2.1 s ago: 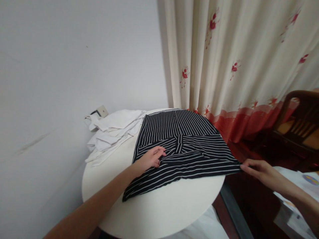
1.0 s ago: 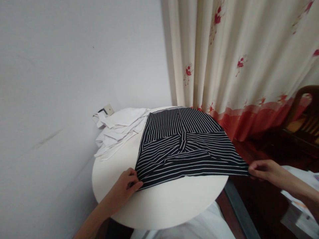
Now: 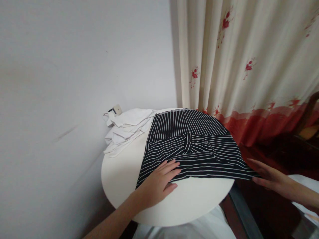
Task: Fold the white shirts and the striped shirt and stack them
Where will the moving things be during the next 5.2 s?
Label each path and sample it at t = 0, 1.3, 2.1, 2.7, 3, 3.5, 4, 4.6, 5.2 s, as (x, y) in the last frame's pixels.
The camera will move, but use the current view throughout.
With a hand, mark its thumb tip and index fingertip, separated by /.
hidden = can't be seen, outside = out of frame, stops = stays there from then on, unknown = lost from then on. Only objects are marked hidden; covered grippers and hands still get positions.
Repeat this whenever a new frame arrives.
left hand: (175, 185)/(182, 172) (190, 169)/(194, 154) (190, 177)/(194, 159) (189, 179)/(194, 161) (190, 180)/(194, 163) unknown
right hand: (253, 174)/(247, 160) (192, 167)/(192, 153) (193, 168)/(190, 154) (214, 171)/(213, 154) (211, 168)/(208, 152) (202, 170)/(201, 157) (202, 170)/(200, 156) (202, 170)/(200, 156) (233, 179)/(225, 164)

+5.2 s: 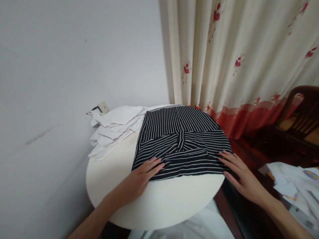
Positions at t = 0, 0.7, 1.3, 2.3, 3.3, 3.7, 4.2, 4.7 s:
black and white striped shirt: (181, 143) (183, 143) (183, 144) (180, 149) (181, 149) (181, 149) (181, 149) (181, 147)
left hand: (143, 177)/(165, 166) (137, 185)/(146, 178) (136, 185)/(145, 177) (123, 184)/(130, 179) (123, 187)/(130, 178) (127, 192)/(135, 187) (123, 192)/(133, 190) (124, 150)/(122, 154)
right hand: (225, 173)/(218, 160) (228, 172)/(234, 161) (238, 172)/(234, 167) (247, 179)/(238, 171) (231, 182)/(226, 178) (235, 181)/(230, 176) (246, 175)/(235, 165) (238, 140)/(238, 145)

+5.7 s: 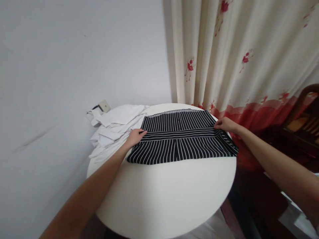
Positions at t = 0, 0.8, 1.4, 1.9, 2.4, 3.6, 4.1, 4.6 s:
left hand: (147, 131)/(146, 135) (145, 132)/(146, 133) (144, 131)/(144, 132) (145, 131)/(145, 132) (158, 130)/(156, 123) (151, 141)/(147, 134) (159, 150)/(162, 140) (154, 161)/(159, 147)
right hand: (213, 128)/(214, 129) (212, 126)/(215, 128) (212, 126)/(214, 128) (212, 125)/(214, 127) (202, 118)/(202, 118) (207, 131)/(209, 126) (202, 141)/(199, 133) (212, 151)/(206, 140)

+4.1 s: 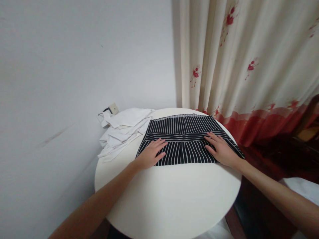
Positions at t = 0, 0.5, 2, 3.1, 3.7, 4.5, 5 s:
black and white striped shirt: (186, 141) (185, 141) (187, 164) (178, 145) (180, 144) stops
left hand: (164, 153)/(167, 143) (159, 163)/(164, 150) (125, 181)/(130, 178) (140, 135)/(138, 137) (173, 137)/(175, 130) (176, 141)/(176, 132) (178, 142)/(178, 132)
right hand: (207, 146)/(204, 138) (217, 157)/(211, 145) (269, 164)/(260, 161) unknown

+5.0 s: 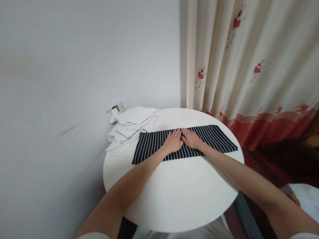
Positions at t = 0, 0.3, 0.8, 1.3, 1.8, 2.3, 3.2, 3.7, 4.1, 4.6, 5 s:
left hand: (182, 140)/(182, 131) (181, 140)/(180, 132) (160, 138)/(159, 133) (170, 143)/(171, 135) (175, 148)/(177, 139) (176, 148)/(177, 139) (176, 148)/(177, 140) (176, 148)/(177, 140) (176, 148)/(177, 139) (156, 165)/(161, 153) (138, 161)/(151, 152)
right hand: (183, 137)/(181, 130) (184, 137)/(184, 130) (190, 134)/(190, 130) (199, 128)/(198, 124) (186, 137)/(186, 130) (204, 128)/(205, 127) (183, 139)/(180, 133) (187, 138)/(186, 131) (214, 134)/(213, 128) (221, 154)/(213, 145) (229, 149)/(221, 146)

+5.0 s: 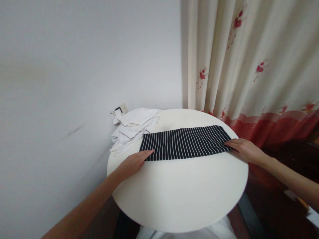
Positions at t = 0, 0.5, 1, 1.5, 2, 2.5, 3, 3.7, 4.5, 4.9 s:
black and white striped shirt: (186, 143) (189, 143) (187, 147) (188, 146) (187, 145) (187, 145) (185, 145) (186, 145) (182, 147) (193, 146)
left hand: (141, 162)/(153, 153) (138, 140)/(141, 138) (152, 136)/(151, 135) (186, 142)/(188, 135) (188, 140)/(188, 135) (189, 142)/(186, 134) (153, 145)/(149, 138) (148, 147)/(145, 136) (155, 126)/(157, 113) (197, 133)/(188, 117)
right hand: (232, 149)/(223, 146) (241, 128)/(241, 129) (219, 125)/(222, 127) (199, 129)/(197, 125) (192, 136)/(191, 132) (191, 136)/(191, 131) (206, 131)/(207, 125) unknown

